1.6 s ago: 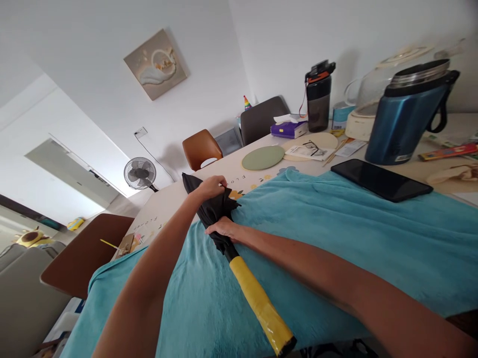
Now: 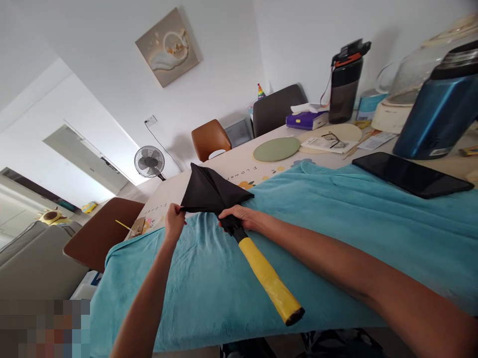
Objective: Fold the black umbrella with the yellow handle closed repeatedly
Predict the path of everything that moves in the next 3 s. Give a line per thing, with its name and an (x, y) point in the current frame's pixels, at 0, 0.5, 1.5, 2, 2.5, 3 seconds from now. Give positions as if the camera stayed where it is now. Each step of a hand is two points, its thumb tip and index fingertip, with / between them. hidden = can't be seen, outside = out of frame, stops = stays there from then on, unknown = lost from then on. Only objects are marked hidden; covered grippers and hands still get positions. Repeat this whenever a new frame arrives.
black umbrella with yellow handle: (220, 202) (221, 200) (221, 204) (220, 201) (221, 195) (205, 210)
left hand: (184, 210)/(182, 211) (185, 211)/(183, 210) (180, 229)/(186, 227) (214, 206)/(212, 192) (212, 196)/(220, 193) (200, 198)/(213, 196)
right hand: (220, 218)/(222, 217) (219, 204)/(224, 211) (219, 209)/(221, 214) (218, 207)/(221, 212) (215, 202)/(217, 212) (201, 217)/(207, 234)

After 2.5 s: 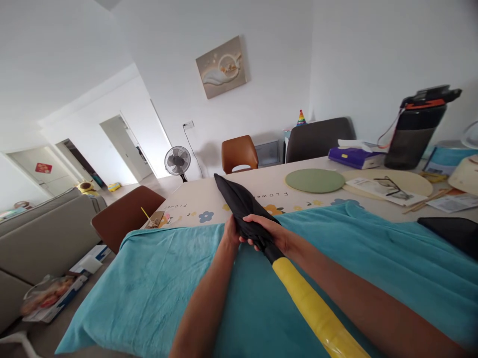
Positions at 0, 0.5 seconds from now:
black umbrella with yellow handle: (248, 214) (230, 224)
left hand: (237, 212)/(245, 210) (225, 210)/(239, 212)
right hand: (243, 220)/(242, 231) (226, 231)/(229, 251)

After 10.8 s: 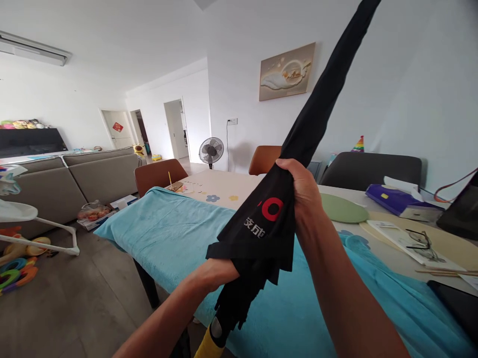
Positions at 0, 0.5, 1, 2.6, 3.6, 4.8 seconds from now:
black umbrella with yellow handle: (282, 189) (284, 193) (284, 179) (281, 185) (262, 188) (245, 206)
right hand: (280, 161)/(283, 160) (292, 150)/(282, 158) (285, 155)/(286, 160) (281, 162)/(279, 166) (258, 169)/(257, 177) (240, 185)/(244, 190)

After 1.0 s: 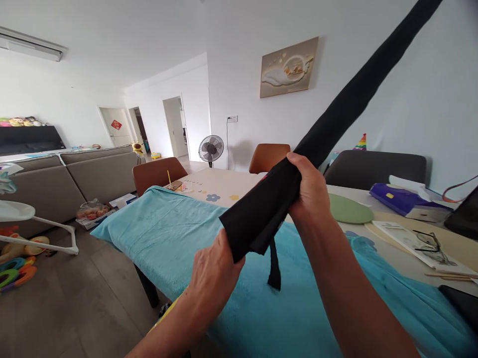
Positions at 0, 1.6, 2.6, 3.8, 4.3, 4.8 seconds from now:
black umbrella with yellow handle: (290, 179) (287, 185) (266, 188) (247, 208) (235, 209) (239, 206)
left hand: (240, 252)/(229, 232) (254, 268)/(254, 255) (250, 263)/(238, 255) (227, 238)/(218, 217) (225, 213)/(229, 222) (239, 227)/(243, 235)
right hand: (292, 154)/(292, 159) (287, 160)/(285, 165) (262, 169)/(260, 176) (242, 185)/(246, 190) (232, 187)/(233, 194) (235, 184)/(234, 194)

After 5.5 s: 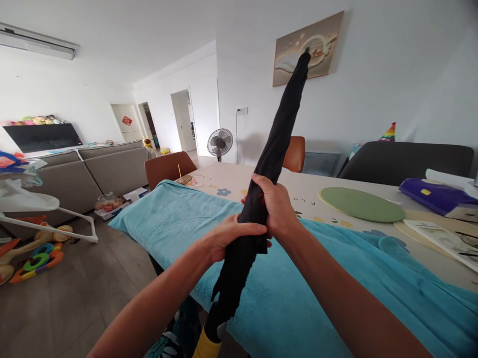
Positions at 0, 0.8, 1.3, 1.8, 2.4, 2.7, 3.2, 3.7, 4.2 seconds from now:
black umbrella with yellow handle: (258, 204) (210, 195) (211, 196) (216, 195) (220, 193) (222, 190) (209, 172) (217, 174) (251, 174)
left hand: (267, 229)/(266, 227) (214, 211)/(217, 218) (215, 213)/(221, 212) (219, 215)/(225, 216) (229, 220)/(230, 215) (233, 221)/(233, 213) (223, 204)/(213, 194) (226, 209)/(218, 199) (228, 202)/(221, 185)
right hand: (253, 175)/(255, 188) (229, 204)/(233, 209) (231, 209)/(219, 205) (230, 207)/(225, 204) (229, 209)/(228, 204) (225, 207)/(233, 202) (221, 198)/(223, 189) (227, 200)/(223, 187) (226, 188)/(229, 182)

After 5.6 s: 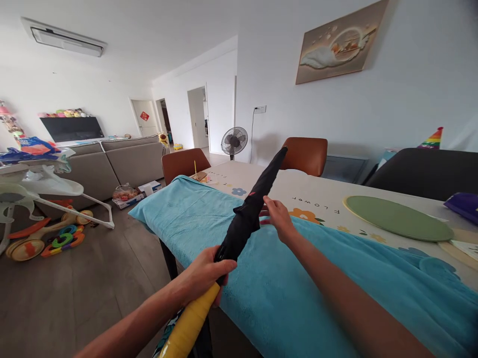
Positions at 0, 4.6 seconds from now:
black umbrella with yellow handle: (245, 219) (224, 181)
left hand: (236, 261)/(228, 265) (157, 179)/(152, 201)

